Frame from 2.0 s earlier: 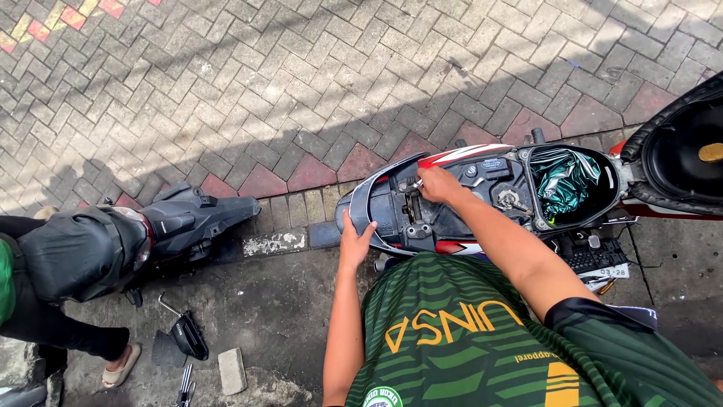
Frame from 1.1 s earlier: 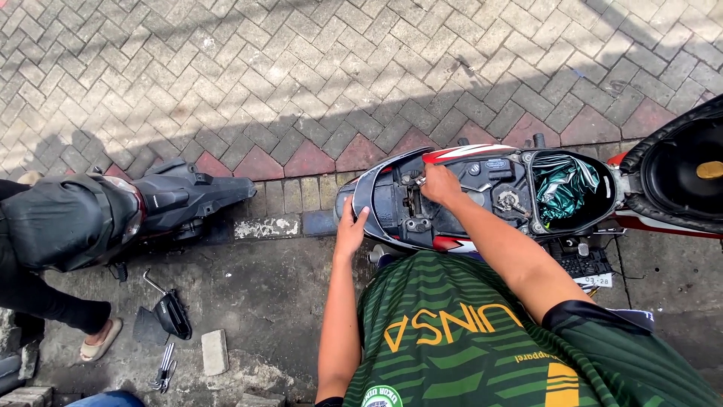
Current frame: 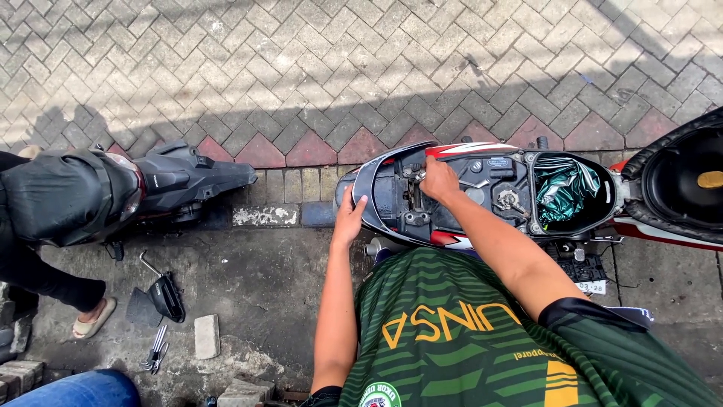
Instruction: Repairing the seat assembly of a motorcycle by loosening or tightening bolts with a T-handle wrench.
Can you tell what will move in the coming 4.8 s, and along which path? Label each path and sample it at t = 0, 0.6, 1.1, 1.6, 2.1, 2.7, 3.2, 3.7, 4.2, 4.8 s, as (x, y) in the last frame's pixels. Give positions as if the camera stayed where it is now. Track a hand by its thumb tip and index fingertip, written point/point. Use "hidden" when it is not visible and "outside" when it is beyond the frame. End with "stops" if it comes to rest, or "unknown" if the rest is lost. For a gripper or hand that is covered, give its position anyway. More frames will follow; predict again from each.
metal socket wrench: (420, 176) (418, 175) (419, 174) (420, 174) (421, 174) (449, 162) (504, 198) (509, 193) (437, 178) (441, 190)
right hand: (427, 176)/(426, 168) (426, 178)/(428, 174) (425, 174)/(428, 172) (425, 176)/(427, 170) (427, 177)/(426, 171) (450, 166)/(453, 160) (500, 197)/(506, 198) (505, 191)/(510, 190) (430, 177)/(431, 176) (409, 176)/(412, 179)

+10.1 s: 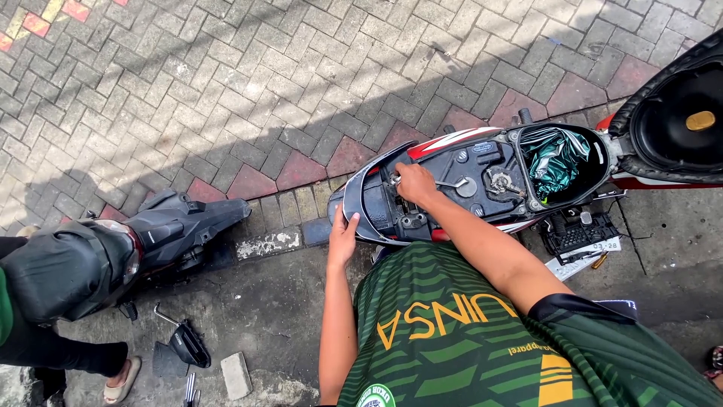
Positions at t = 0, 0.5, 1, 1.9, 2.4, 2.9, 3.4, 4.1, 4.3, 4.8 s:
metal socket wrench: (436, 183) (436, 183) (435, 183) (436, 184) (436, 182) (437, 181) (437, 180) (505, 154) (532, 177) (511, 175)
gray curved motorcycle grab rail: (352, 199) (352, 199) (352, 199) (352, 199) (352, 199) (352, 199) (352, 199) (352, 199) (354, 196) (360, 185)
left hand: (356, 215)/(343, 199) (357, 215)/(344, 199) (356, 214)/(344, 198) (356, 214)/(343, 199) (356, 215)/(344, 199) (356, 214)/(343, 199) (357, 215)/(344, 199) (358, 215)/(345, 203) (358, 213)/(341, 203) (382, 204)/(343, 194)
right hand: (402, 180)/(398, 177) (401, 179)/(400, 176) (401, 180)/(399, 177) (400, 183)/(398, 175) (400, 181)/(398, 176) (401, 180)/(400, 173) (403, 180)/(398, 173) (493, 149)/(496, 147) (520, 173)/(524, 174) (503, 171)/(509, 172)

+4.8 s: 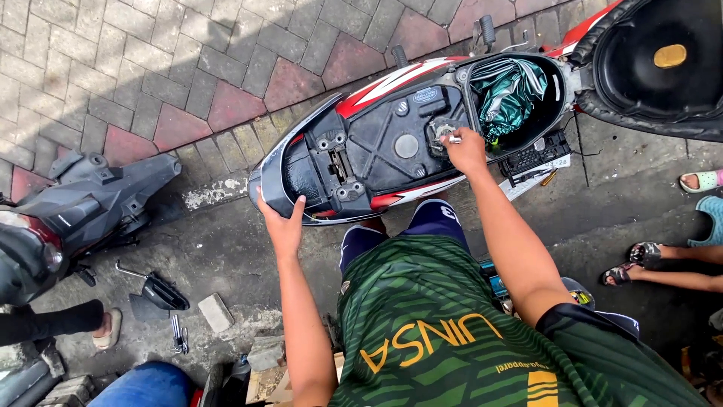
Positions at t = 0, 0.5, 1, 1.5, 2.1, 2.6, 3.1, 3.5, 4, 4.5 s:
metal socket wrench: (454, 139) (468, 147) (425, 183) (420, 226) (445, 223) (485, 216) (521, 217) (526, 216) (519, 210) (517, 209)
gray curved motorcycle grab rail: (273, 181) (276, 185) (268, 186) (271, 190) (295, 191) (356, 159) (374, 154) (374, 152) (362, 156) (352, 156)
left hand: (304, 198)/(259, 187) (301, 199)/(262, 191) (289, 195)/(253, 191) (283, 199)/(273, 211) (296, 198)/(310, 207) (352, 157)/(370, 170) (374, 150)/(386, 159) (373, 151)/(384, 162) (369, 152)/(377, 151) (357, 160)/(342, 157)
right hand: (446, 136)/(454, 135) (459, 147)/(463, 146) (419, 187)/(423, 181) (409, 223)/(412, 217) (435, 221)/(436, 217) (473, 212)/(473, 208) (511, 216)/(511, 213) (515, 215)/(515, 211) (508, 212)/(507, 207) (506, 209)/(504, 204)

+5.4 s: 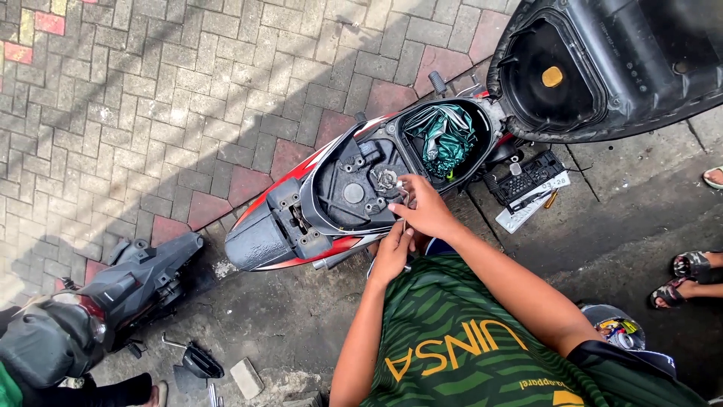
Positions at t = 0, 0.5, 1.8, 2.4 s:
metal socket wrench: (404, 203) (357, 190) (464, 155) (441, 141)
left hand: (407, 230)/(415, 229) (357, 206)/(354, 203) (376, 296)/(372, 286) (357, 319)/(357, 312)
right hand: (393, 208)/(400, 179) (508, 214)/(515, 203) (454, 154)/(453, 154) (437, 147)/(441, 144)

